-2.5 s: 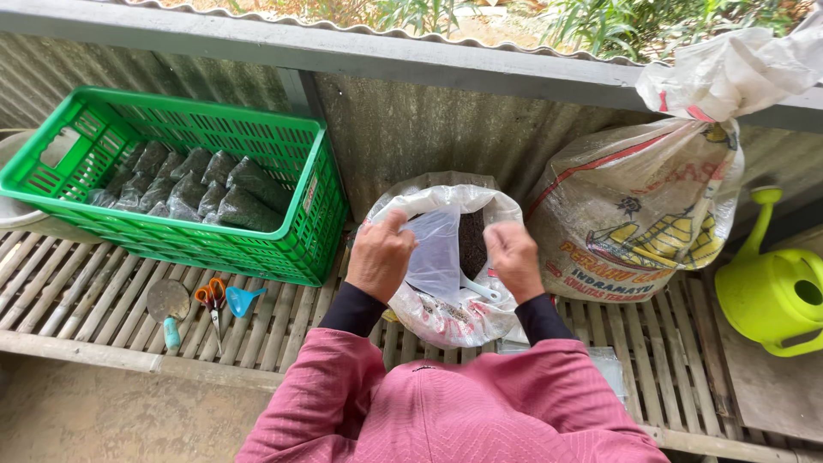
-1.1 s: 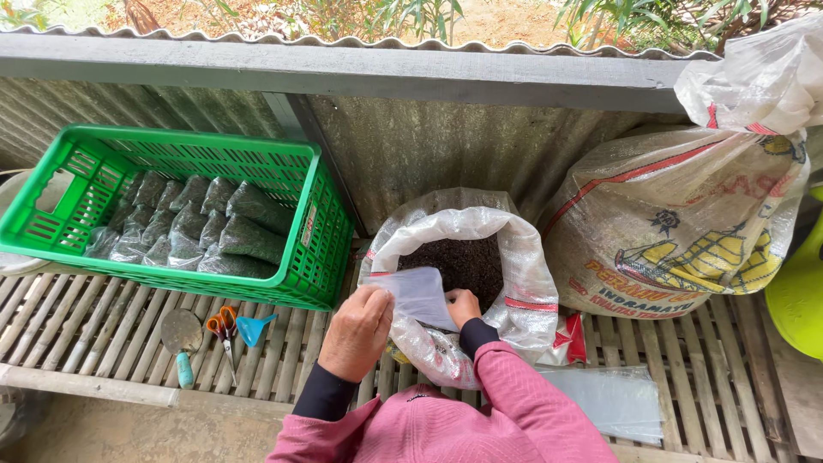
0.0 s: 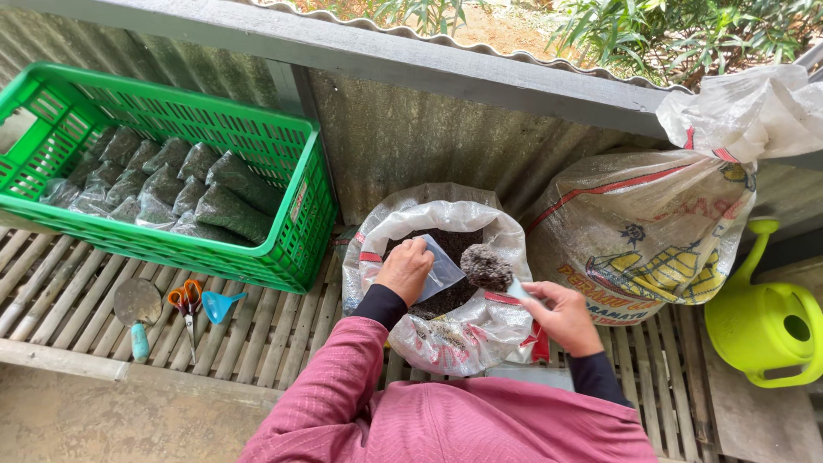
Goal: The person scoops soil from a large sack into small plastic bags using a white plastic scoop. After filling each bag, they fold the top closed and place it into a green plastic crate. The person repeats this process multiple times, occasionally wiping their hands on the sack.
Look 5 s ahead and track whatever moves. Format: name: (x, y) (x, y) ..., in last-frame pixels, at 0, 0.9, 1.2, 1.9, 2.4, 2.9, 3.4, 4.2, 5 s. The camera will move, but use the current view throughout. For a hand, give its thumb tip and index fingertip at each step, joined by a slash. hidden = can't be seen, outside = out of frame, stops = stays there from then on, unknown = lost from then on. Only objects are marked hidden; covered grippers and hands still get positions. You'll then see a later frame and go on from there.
small clear plastic bag: (436, 268) (434, 270) (433, 273) (424, 266) (416, 271) (414, 273) (419, 270) (423, 267) (407, 273)
white plastic scoop: (503, 279) (474, 275) (468, 280) (464, 259) (473, 278) (433, 291) (462, 272) (450, 271) (459, 264)
left hand: (421, 266)/(423, 267) (435, 290)/(437, 287) (430, 292)/(432, 289) (421, 278)/(419, 278) (405, 276)/(398, 274) (400, 282)/(395, 280) (406, 283)/(401, 280) (425, 290)/(425, 287) (397, 289)/(391, 288)
right hand: (523, 303)/(522, 287) (494, 288)/(490, 275) (490, 289)/(483, 278) (493, 278)/(484, 269) (478, 291)/(479, 292) (440, 294)/(438, 286) (476, 291)/(477, 277) (471, 285)/(465, 273) (474, 292)/(469, 271)

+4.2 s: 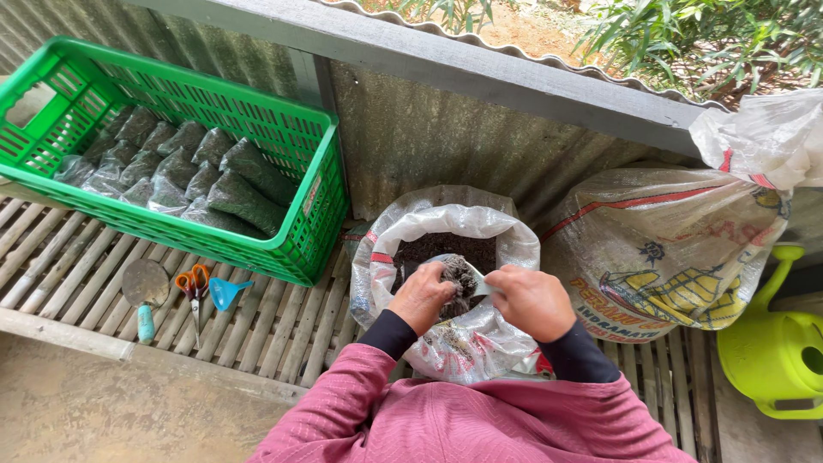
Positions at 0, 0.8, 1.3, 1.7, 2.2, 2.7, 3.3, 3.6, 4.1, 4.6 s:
small clear plastic bag: (446, 273) (429, 277) (431, 280) (434, 280) (440, 283) (445, 284) (440, 278) (442, 282) (441, 280) (450, 274)
white plastic scoop: (475, 280) (479, 270) (457, 285) (474, 279) (495, 296) (458, 278) (487, 276) (477, 288) (461, 305) (511, 291)
left hand: (446, 296)/(447, 294) (417, 293)/(411, 291) (420, 299)/(415, 295) (423, 300)/(420, 296) (439, 302)/(436, 300) (442, 306)/(438, 306) (428, 286)/(424, 287) (428, 285)/(424, 285) (427, 281)/(423, 279) (437, 284)/(435, 281)
right hand: (495, 297)/(490, 283) (492, 300)/(488, 278) (462, 293)/(461, 276) (485, 304)/(487, 285) (526, 316)/(514, 293) (484, 300)/(471, 292) (497, 295)/(496, 294) (485, 322)/(486, 319) (475, 319)/(472, 307) (529, 316)/(528, 296)

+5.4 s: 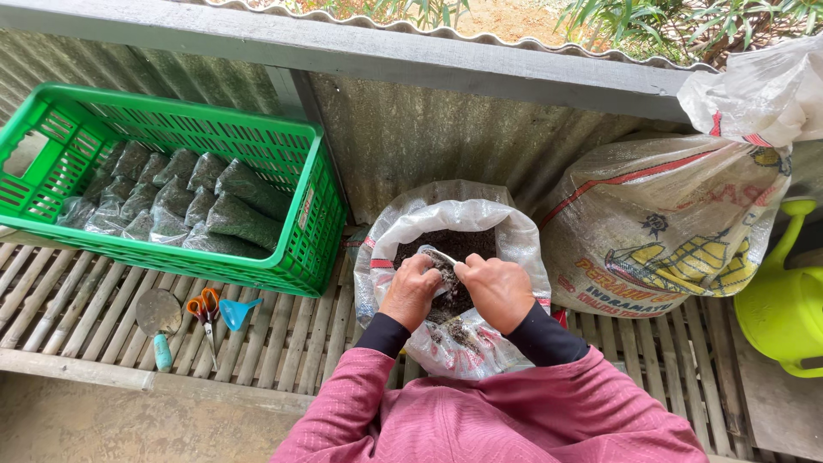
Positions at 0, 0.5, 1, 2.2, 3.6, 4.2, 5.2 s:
small clear plastic bag: (437, 273) (426, 266) (421, 276) (423, 267) stops
white plastic scoop: (446, 258) (481, 268) hidden (478, 272) (449, 287) (452, 274) (454, 265)
left hand: (440, 285)/(435, 281) (418, 285)/(413, 285) (413, 302)/(410, 300) (430, 296)/(427, 294) (415, 290)/(411, 289) (415, 291)/(415, 289) (431, 291)/(427, 290)
right hand: (472, 279)/(464, 274) (506, 285)/(497, 268) (461, 252)/(454, 231) (504, 289)/(495, 270) (457, 293)/(457, 285) (458, 282)/(455, 271) (482, 269)/(475, 263)

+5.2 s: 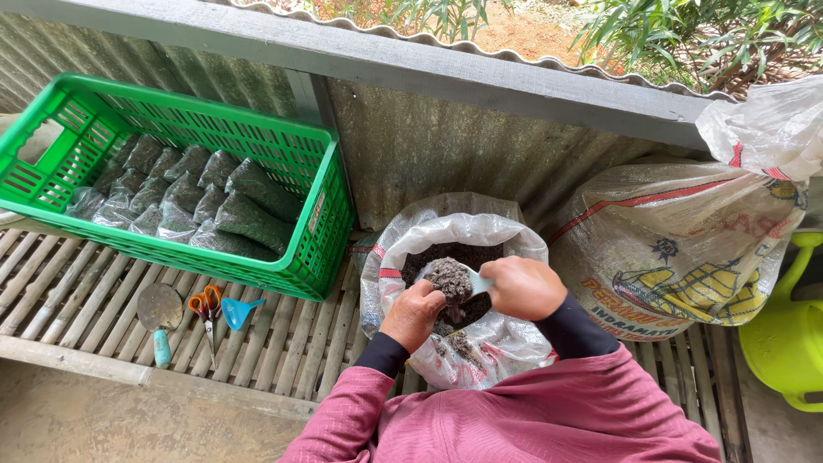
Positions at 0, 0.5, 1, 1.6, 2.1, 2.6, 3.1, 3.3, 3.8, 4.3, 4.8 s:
small clear plastic bag: (431, 279) (440, 283) (432, 279) (432, 280) (433, 279) (433, 275) (441, 276) (444, 266) (448, 264) (430, 277) (426, 278)
white plastic scoop: (468, 282) (453, 271) (485, 280) (475, 314) (470, 309) (494, 282) (454, 275) (460, 261) (510, 262) (468, 301) (449, 299)
left hand: (442, 306)/(438, 305) (440, 304)/(438, 302) (423, 295)/(425, 294) (423, 297)/(424, 296) (424, 297)/(425, 297) (430, 300)/(431, 298) (439, 302)/(439, 302) (442, 283)/(442, 281) (437, 267)/(437, 267) (417, 287)/(415, 286) (411, 292)/(411, 288)
right hand: (497, 288)/(489, 281) (481, 285)/(475, 279) (503, 290)/(504, 292) (486, 322)/(488, 318) (490, 325)/(484, 315) (519, 302)/(512, 282) (472, 289)/(474, 286) (489, 277)/(482, 268) (542, 292)/(538, 266) (486, 314)/(485, 309) (456, 305)/(455, 296)

